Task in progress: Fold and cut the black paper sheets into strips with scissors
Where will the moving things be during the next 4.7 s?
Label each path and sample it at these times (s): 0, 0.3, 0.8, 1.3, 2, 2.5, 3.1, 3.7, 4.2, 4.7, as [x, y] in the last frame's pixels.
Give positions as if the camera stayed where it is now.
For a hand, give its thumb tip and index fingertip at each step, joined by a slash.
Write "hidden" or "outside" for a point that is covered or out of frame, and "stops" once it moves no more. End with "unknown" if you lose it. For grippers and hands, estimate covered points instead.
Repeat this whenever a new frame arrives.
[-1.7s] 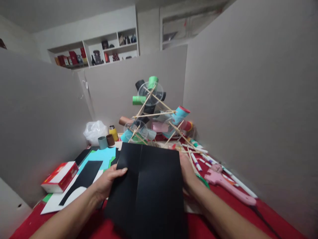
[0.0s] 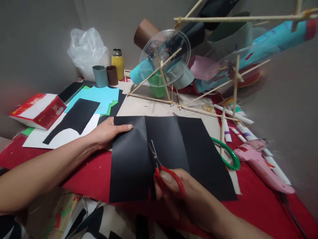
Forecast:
large creased black paper sheet: [166, 156] [171, 155] [171, 151] [166, 153] [162, 152] [157, 157] [147, 159] [140, 145] [150, 130] [153, 150]
red-handled scissors: [163, 173] [164, 172] [163, 164] [167, 167] [165, 165] [166, 164] [159, 182] [264, 186] outside [278, 233]
left hand: [135, 127]/[134, 125] [137, 125]/[136, 126] [140, 137]/[142, 132] [137, 135]/[139, 131] [137, 136]/[141, 133] [135, 138]/[139, 135] [127, 121]/[129, 118] [90, 98]/[92, 103] [99, 125]/[100, 116] [118, 157]/[107, 156]
right hand: [157, 168]/[157, 199] [159, 167]/[161, 202] [158, 159]/[156, 188] [167, 163]/[162, 196] [159, 167]/[162, 191] [161, 167]/[163, 185] [156, 189]/[160, 200] [273, 180]/[230, 193] unknown

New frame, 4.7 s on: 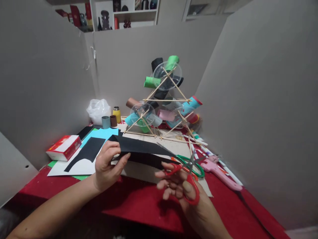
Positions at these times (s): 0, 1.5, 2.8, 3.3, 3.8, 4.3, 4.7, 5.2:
large creased black paper sheet: [142, 151] [158, 159] [163, 164] [163, 163] [164, 164] [164, 165] [165, 166] [161, 163]
red-handled scissors: [186, 176] [207, 177] [192, 237] [192, 235] outside [194, 236] [196, 231] [198, 224]
left hand: [129, 156]/[125, 155] [159, 175]/[154, 179] [180, 185]/[175, 184] [178, 184]/[174, 183] [176, 181]/[173, 179] [175, 181]/[173, 179] [178, 184]/[175, 184] [172, 183]/[172, 187]
right hand: [180, 179]/[164, 166] [194, 183]/[186, 179] outside outside outside outside [197, 229]/outside [202, 222]/outside

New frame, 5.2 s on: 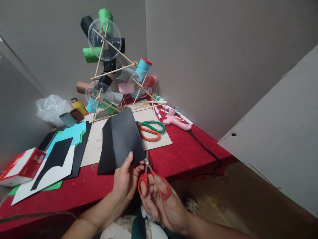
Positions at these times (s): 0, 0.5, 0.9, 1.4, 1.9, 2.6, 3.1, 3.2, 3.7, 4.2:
large creased black paper sheet: [121, 141] [121, 141] [122, 142] [123, 141] [124, 142] [123, 145] [124, 145] [124, 145] [124, 147] [122, 149]
red-handled scissors: [151, 176] [150, 176] [150, 175] [152, 174] [153, 174] [153, 171] [155, 169] [156, 169] [159, 169] [154, 166]
left hand: [134, 153]/[135, 156] [133, 153]/[134, 156] [134, 154]/[134, 158] [134, 155]/[136, 162] [135, 158]/[136, 163] [135, 159]/[135, 165] [136, 160]/[136, 170] [137, 161]/[138, 169] [137, 163]/[140, 170] [137, 162]/[138, 176]
right hand: [153, 173]/[144, 194] [150, 174]/[146, 194] [152, 173]/[146, 196] [154, 170]/[147, 193] [155, 170]/[150, 193] [153, 166]/[152, 189] [155, 164]/[153, 186] [156, 163]/[153, 186] [157, 164]/[159, 186] [154, 162]/[157, 183]

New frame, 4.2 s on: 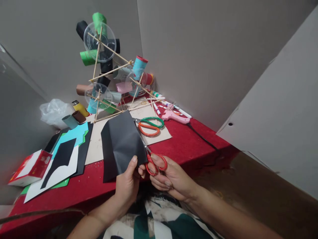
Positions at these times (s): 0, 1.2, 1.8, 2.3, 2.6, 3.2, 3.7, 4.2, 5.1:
large creased black paper sheet: [123, 145] [122, 142] [104, 145] [99, 150] [104, 148] [77, 140] [91, 143] [84, 154] [84, 154]
red-handled scissors: [153, 158] [166, 140] [144, 140] [140, 144] [140, 147] [142, 146] [145, 147] [141, 141] [141, 142]
black paper strip: hidden hidden [124, 160] [124, 160] [124, 160] [124, 160] [124, 160] [124, 160] [121, 147]
left hand: [137, 156]/[138, 169] [130, 155]/[128, 168] [119, 156]/[121, 158] [103, 169]/[105, 161] [105, 164]/[110, 150] [63, 143]/[68, 133] [71, 144]/[61, 139] [106, 168]/[105, 155] [99, 165]/[105, 160]
right hand: [152, 154]/[156, 173] [164, 137]/[159, 152] [140, 142]/[135, 141] [137, 145]/[134, 145] [137, 149]/[134, 147] [140, 148]/[136, 148] [141, 148]/[136, 148] [139, 145]/[134, 143] [137, 142]/[134, 143]

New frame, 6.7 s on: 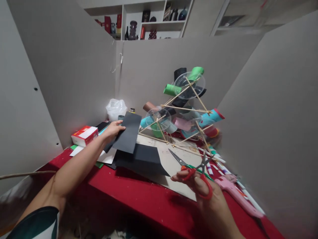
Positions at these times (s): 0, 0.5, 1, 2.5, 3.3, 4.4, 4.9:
large creased black paper sheet: [143, 160] [143, 160] [146, 156] [168, 142] [166, 141] [170, 145] [168, 144]
red-handled scissors: [200, 174] [182, 153] hidden hidden hidden hidden hidden
black paper strip: [128, 133] [118, 135] stops
left hand: [128, 129]/[128, 124] [121, 150]/[127, 144] [120, 163]/[133, 159] [141, 147]/[146, 135] [142, 141]/[141, 146] [142, 144]/[135, 151] [143, 142]/[139, 130]
right hand: [192, 176]/[180, 174] [178, 152]/[172, 153] unknown

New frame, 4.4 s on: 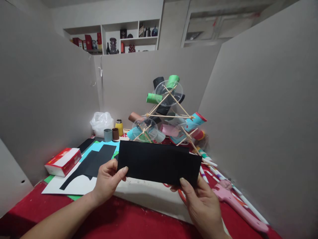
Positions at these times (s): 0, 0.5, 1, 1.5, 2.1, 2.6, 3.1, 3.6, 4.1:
large creased black paper sheet: [158, 163] [156, 163] [157, 163] [159, 164] [156, 164] [164, 175] [157, 169] [160, 176] [163, 169]
left hand: [127, 168]/[119, 178] [127, 166]/[123, 149] [129, 168]/[129, 172] [130, 168]/[129, 178] [138, 177]/[138, 180] [139, 183]/[140, 193] [135, 180]/[136, 196] [138, 180]/[135, 194] [137, 179]/[138, 187]
right hand: [181, 178]/[179, 177] [183, 177]/[190, 162] [184, 175]/[177, 174] [184, 175]/[180, 175] [181, 172]/[179, 174] [146, 188]/[148, 198] [175, 177]/[175, 193] [184, 193]/[185, 208] [182, 188]/[183, 204]

